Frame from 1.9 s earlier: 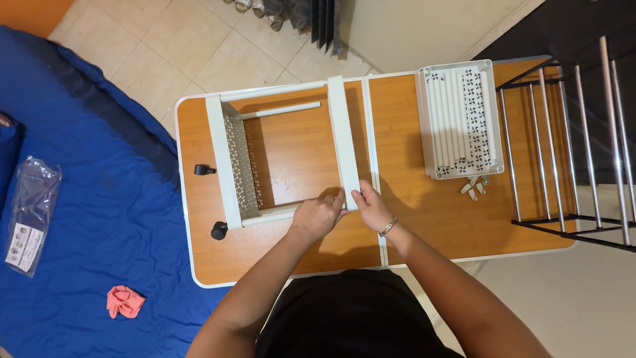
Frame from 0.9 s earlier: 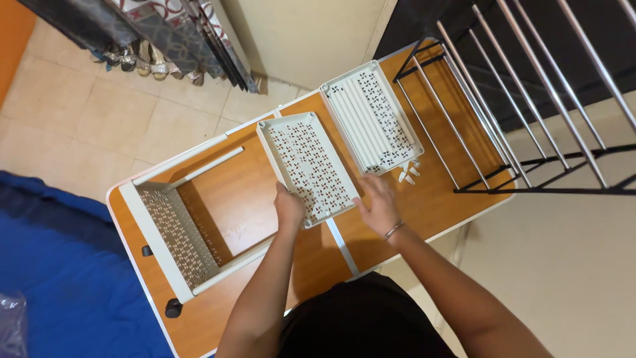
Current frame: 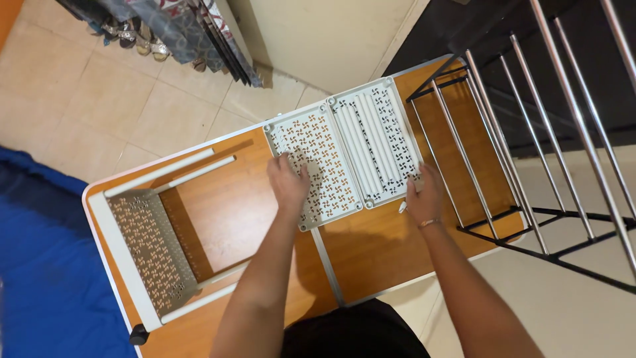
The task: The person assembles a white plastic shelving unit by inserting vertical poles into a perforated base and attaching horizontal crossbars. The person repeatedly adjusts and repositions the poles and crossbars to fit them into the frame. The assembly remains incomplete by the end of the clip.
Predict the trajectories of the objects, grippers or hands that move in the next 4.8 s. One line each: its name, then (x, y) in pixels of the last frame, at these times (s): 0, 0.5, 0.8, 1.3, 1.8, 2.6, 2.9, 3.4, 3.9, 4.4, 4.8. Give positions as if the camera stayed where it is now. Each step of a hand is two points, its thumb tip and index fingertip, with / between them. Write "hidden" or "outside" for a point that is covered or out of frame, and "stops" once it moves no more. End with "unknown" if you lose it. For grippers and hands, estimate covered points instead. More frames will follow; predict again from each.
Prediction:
white perforated tray: (313, 167) (313, 187) (313, 187) (313, 187) (313, 187) (313, 187) (313, 187) (310, 185) hidden hidden hidden
white tray stack holding poles: (376, 143) (377, 150) (380, 145) (384, 144) (386, 145) (333, 158) (323, 161) (334, 159) (365, 149) (370, 140) (370, 148)
left hand: (303, 167)/(285, 153) (325, 85)/(323, 94) (347, 96)/(345, 97) (348, 99)/(349, 99) (344, 100)/(354, 96) (288, 112)/(296, 110) (279, 116)/(287, 112) (291, 113)/(292, 106) (318, 107)/(317, 103) (305, 112)/(293, 100) (194, 223)/(184, 206)
right hand: (410, 181)/(421, 165) (408, 215)/(409, 203) (402, 202)/(409, 191) (394, 203)/(398, 194) (396, 207)/(399, 198) (350, 216)/(351, 209) (338, 218)/(342, 210) (345, 217)/(353, 209) (375, 205)/(380, 195) (374, 207)/(375, 204) (286, 241)/(286, 225)

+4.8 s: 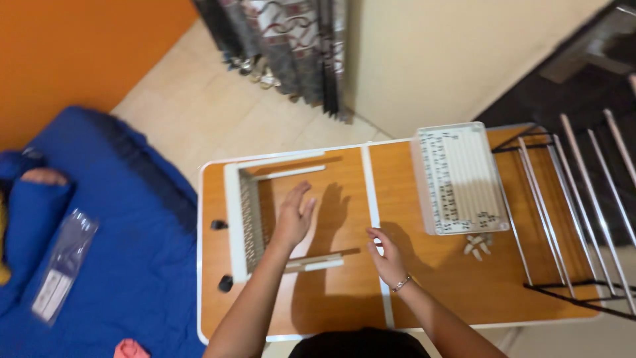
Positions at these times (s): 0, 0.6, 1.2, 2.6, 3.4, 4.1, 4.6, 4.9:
white perforated base with casters: (243, 221) (271, 214) (287, 209) (286, 211) (284, 211) (287, 209) (281, 209) (279, 211)
white plastic pole: (303, 266) (330, 254) (350, 250) (352, 254) (354, 256) (357, 254) (417, 194) (442, 188)
left hand: (314, 200)/(309, 185) (282, 240)/(262, 219) (297, 271)/(300, 265) (310, 274)/(302, 269) (311, 277)/(300, 274) (314, 279)/(304, 271) (304, 274)/(304, 255) (326, 247)/(326, 235)
right hand: (369, 244)/(370, 231) (346, 266)/(343, 258) (364, 265)/(362, 256) (366, 267)/(363, 259) (366, 268)/(363, 261) (372, 266)/(369, 258) (431, 236)/(430, 222) (447, 216)/(452, 205)

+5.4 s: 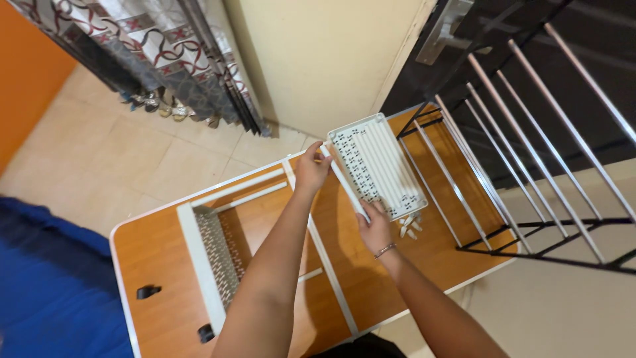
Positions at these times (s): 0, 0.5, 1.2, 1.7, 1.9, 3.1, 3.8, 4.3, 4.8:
white perforated base with casters: (212, 266) (212, 266) (212, 266) (205, 278) (212, 284) (211, 279) (212, 264) stops
white plastic pole: (344, 183) (360, 175) (357, 172) hidden hidden hidden hidden hidden hidden
white plastic pole: (237, 188) (237, 188) (237, 188) (231, 199) (244, 200) (246, 197) (337, 166) (359, 174) (359, 175)
left hand: (331, 159)/(323, 144) (357, 151)/(348, 139) (335, 159)/(330, 140) (211, 212)/(204, 207) (218, 210)/(217, 210) (222, 208)/(213, 193) (322, 133)/(318, 129) (353, 145)/(344, 138) (348, 151)/(343, 136)
right hand: (359, 214)/(360, 201) (370, 205)/(372, 196) (358, 198)/(355, 188) (265, 198)/(256, 181) (269, 195)/(267, 190) (282, 189)/(282, 183) (351, 197)/(353, 184) (367, 200)/(371, 191) (367, 201)/(369, 194)

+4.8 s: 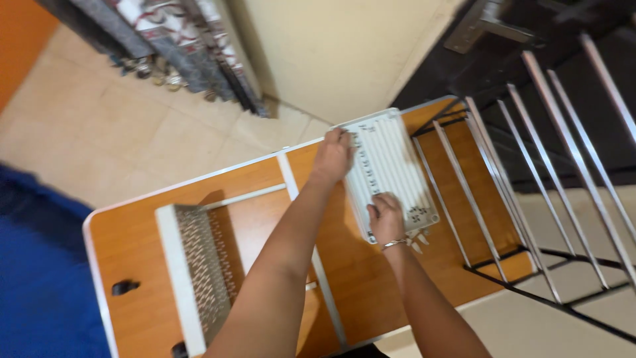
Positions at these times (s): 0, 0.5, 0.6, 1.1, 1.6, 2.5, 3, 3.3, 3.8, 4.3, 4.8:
white perforated base with casters: (196, 276) (196, 276) (196, 276) (213, 262) (199, 285) (169, 248) (167, 255) (161, 258) (148, 254) (164, 260) (164, 260)
white plastic pole: (310, 286) (310, 286) (310, 286) (307, 267) (299, 258) (280, 215) (283, 219) (289, 214) (279, 219) (333, 181) (355, 183)
white plastic pole: (244, 197) (244, 197) (244, 197) (244, 197) (260, 247) (250, 273) (243, 283) (236, 289) (231, 296) (256, 276) (256, 276)
left hand: (353, 149)/(349, 131) (238, 307)/(211, 273) (236, 343)/(204, 303) (238, 334)/(221, 298) (182, 285)/(171, 256) (211, 282)/(198, 277) (212, 286)/(196, 286) (213, 286)/(199, 283) (203, 278)/(196, 270) (305, 152)/(301, 144) (362, 152)/(352, 135)
right hand: (370, 207)/(373, 200) (298, 318)/(290, 287) (292, 329)/(285, 298) (321, 286)/(307, 279) (312, 290)/(303, 283) (289, 252)/(272, 244) (278, 257)/(283, 244) (293, 244)/(304, 238) (313, 250)/(310, 238) (362, 236)/(364, 225) (372, 216)/(377, 209)

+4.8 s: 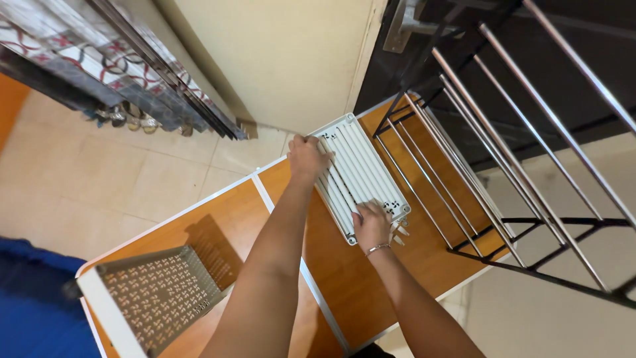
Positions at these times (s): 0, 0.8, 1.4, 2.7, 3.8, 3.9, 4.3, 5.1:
white perforated base with casters: (149, 298) (149, 298) (149, 298) (191, 299) (177, 272) (178, 272) (182, 268) (179, 277)
white plastic pole: (229, 290) (229, 290) (216, 302) outside outside outside outside outside
left hand: (330, 156)/(317, 142) (301, 232)/(259, 193) (200, 323)/(162, 302) (261, 341)/(248, 323) (236, 313)/(228, 309) (237, 313)/(229, 309) (239, 313)/(232, 308) (244, 319)/(234, 319)
right hand: (353, 214)/(356, 207) (322, 235)/(318, 219) (295, 247)/(286, 244) (306, 305)/(299, 300) (287, 276)/(284, 271) (287, 281)/(282, 272) (285, 282)/(283, 278) (304, 280)/(308, 273)

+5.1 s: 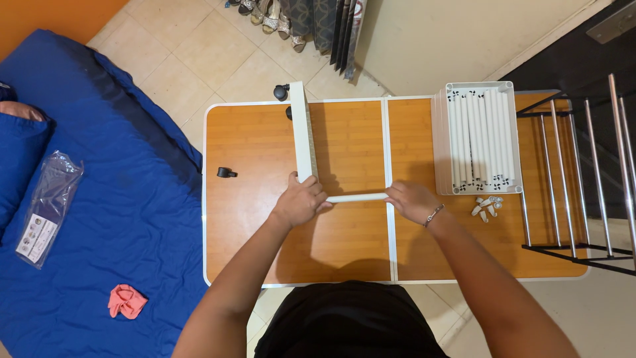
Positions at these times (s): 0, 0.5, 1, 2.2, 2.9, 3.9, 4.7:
white perforated base with casters: (303, 139) (304, 139) (309, 137) (331, 126) (331, 126) (305, 147) (308, 146)
white plastic pole: (361, 198) (362, 198) (366, 195) (439, 139) (453, 143) hidden hidden
left hand: (329, 204)/(319, 201) (328, 214)/(323, 194) (332, 202)/(327, 193) (408, 99)/(404, 93) (466, 108)/(454, 93) (327, 153)/(309, 128) (323, 170)/(305, 157)
right hand: (387, 200)/(392, 197) (390, 201)/(391, 194) (391, 198)/(390, 190) (462, 175)/(471, 170) (456, 170)/(462, 169) (342, 195)/(345, 178) (317, 192)/(320, 194)

